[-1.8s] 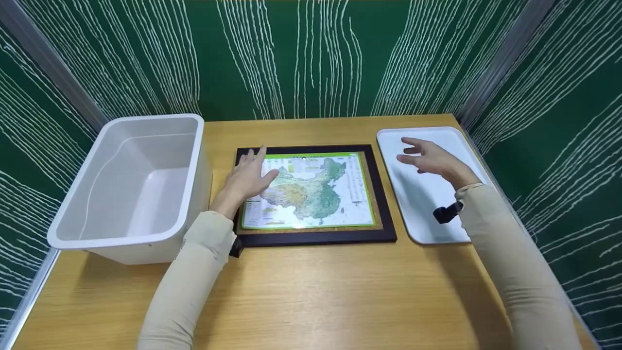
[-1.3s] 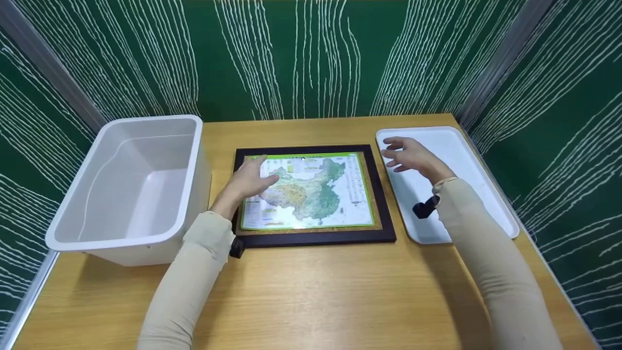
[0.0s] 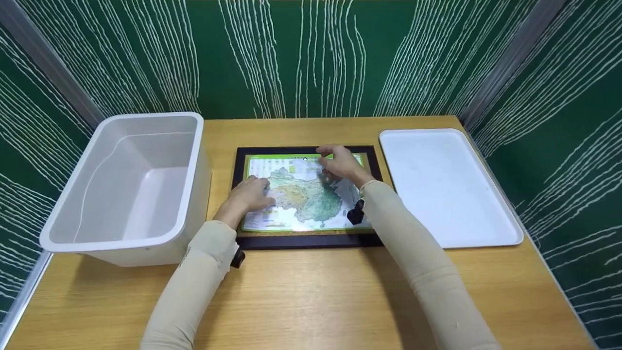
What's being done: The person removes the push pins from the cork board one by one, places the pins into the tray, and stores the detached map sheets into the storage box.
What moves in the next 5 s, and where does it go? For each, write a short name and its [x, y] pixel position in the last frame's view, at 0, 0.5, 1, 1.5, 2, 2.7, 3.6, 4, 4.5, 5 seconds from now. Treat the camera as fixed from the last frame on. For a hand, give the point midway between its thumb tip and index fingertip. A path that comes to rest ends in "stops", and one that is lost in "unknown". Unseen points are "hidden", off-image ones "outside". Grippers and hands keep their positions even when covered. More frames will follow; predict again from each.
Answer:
right hand: [330, 154] [321, 155] [319, 156] stops

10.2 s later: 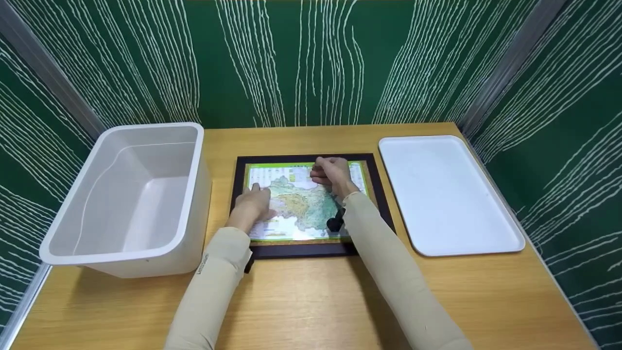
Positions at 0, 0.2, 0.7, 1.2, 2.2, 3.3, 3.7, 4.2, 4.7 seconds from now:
small metal push pin: [316, 163] [315, 164] [316, 163] [314, 163] [313, 165] [313, 164] [323, 162] [350, 160] [408, 154]
left hand: [285, 202] [285, 201] [285, 201] [284, 201] [285, 201] [288, 195] [290, 190] [295, 193] unknown
right hand: [328, 162] [328, 162] [329, 162] [327, 161] [325, 163] [325, 162] [334, 160] [361, 160] [419, 152]

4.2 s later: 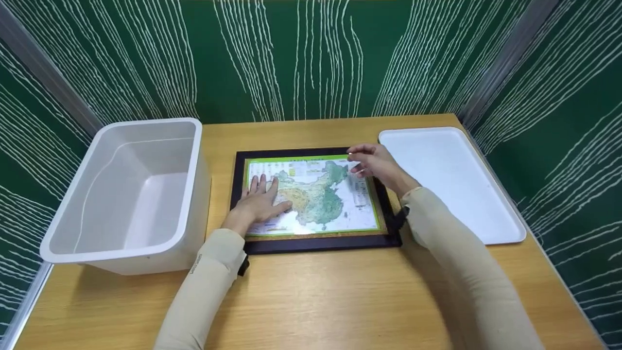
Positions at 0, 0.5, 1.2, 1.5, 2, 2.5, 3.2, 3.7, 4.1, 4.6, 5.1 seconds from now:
small metal push pin: [350, 154] [408, 146] [434, 158] [430, 164] [430, 169] [427, 172] stops
right hand: [362, 153] [420, 143] [448, 155] [443, 161] [443, 165] stops

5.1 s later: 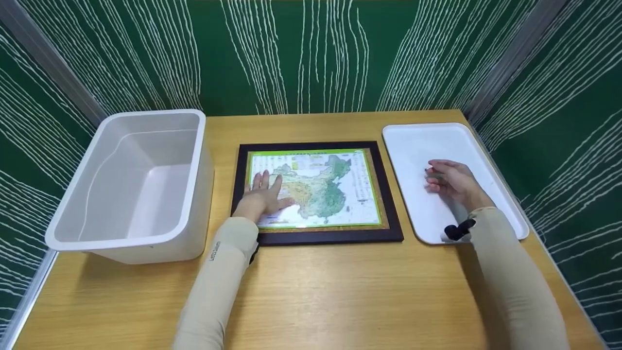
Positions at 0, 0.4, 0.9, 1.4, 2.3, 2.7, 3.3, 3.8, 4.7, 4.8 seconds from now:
right hand: [443, 161] [421, 160] [391, 166] [387, 169] [389, 170] [381, 172] stops

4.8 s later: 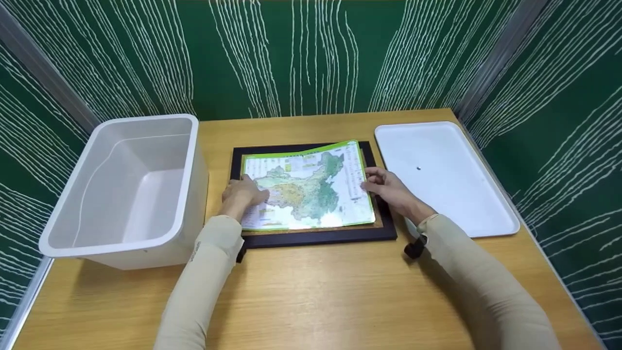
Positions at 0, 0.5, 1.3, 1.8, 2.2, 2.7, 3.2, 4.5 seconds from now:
green-bordered map sheet: [305, 189] [305, 189] [305, 188] [304, 189] [304, 187] [304, 180] [304, 170] [284, 152]
left hand: [267, 181] [265, 181] [265, 184] [257, 181] [255, 177] [253, 170] [252, 169] [226, 153]
right hand: [373, 176] [372, 176] [373, 177] [373, 177] [374, 173] [376, 166] [380, 158] [370, 140]

